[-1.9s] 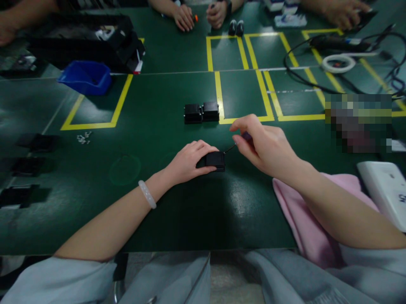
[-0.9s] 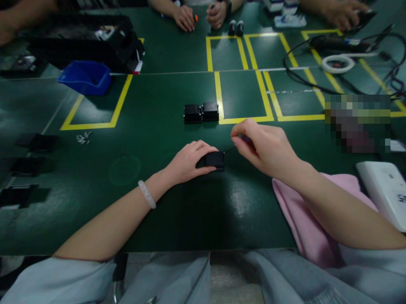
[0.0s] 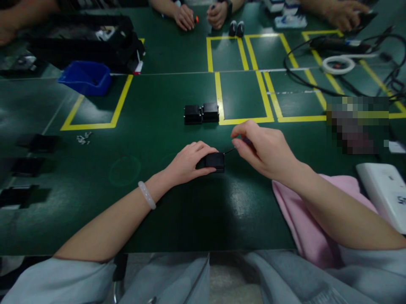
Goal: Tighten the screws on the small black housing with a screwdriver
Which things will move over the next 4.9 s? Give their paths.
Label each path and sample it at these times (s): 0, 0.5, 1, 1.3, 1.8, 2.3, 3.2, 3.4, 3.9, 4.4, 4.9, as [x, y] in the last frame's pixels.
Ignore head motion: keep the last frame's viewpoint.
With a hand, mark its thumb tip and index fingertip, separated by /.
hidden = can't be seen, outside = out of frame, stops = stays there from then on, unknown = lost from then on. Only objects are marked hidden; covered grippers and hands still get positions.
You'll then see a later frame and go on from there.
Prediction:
small screwdriver with dark handle: [245, 143] [245, 144] [245, 142] [245, 142] [246, 141] [245, 144] [243, 141] [239, 136] [229, 129] [228, 133] [229, 136]
small black housing: [213, 162] [213, 163] [213, 162] [214, 162] [213, 163] [214, 162] [214, 162] [212, 160] [206, 158] [200, 157] [201, 157]
left hand: [215, 169]/[218, 154] [215, 169]/[218, 154] [215, 169]/[218, 154] [215, 169]/[218, 154] [215, 169]/[217, 154] [216, 170]/[217, 155] [215, 169]/[216, 155] [213, 167]/[214, 153] [208, 164]/[209, 150] [202, 163]/[203, 150] [204, 164]/[205, 151]
right hand: [234, 142]/[233, 140] [234, 144]/[232, 139] [237, 141]/[232, 135] [236, 142]/[232, 136] [236, 141]/[233, 134] [234, 143]/[234, 140] [230, 141]/[232, 138] [231, 135]/[228, 132] [218, 128]/[219, 127] [220, 132]/[221, 130] [217, 137]/[225, 139]

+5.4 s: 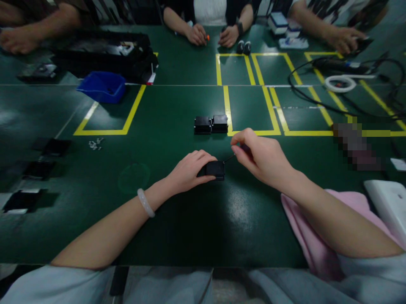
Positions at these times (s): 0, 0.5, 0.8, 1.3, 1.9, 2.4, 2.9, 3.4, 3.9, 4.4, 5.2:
left hand: [216, 177]/[217, 164] [216, 177]/[217, 163] [216, 177]/[217, 163] [215, 177]/[218, 162] [215, 177]/[219, 162] [215, 177]/[218, 162] [214, 177]/[218, 161] [213, 177]/[219, 161] [214, 177]/[219, 161] [214, 177]/[219, 160] [214, 175]/[220, 155]

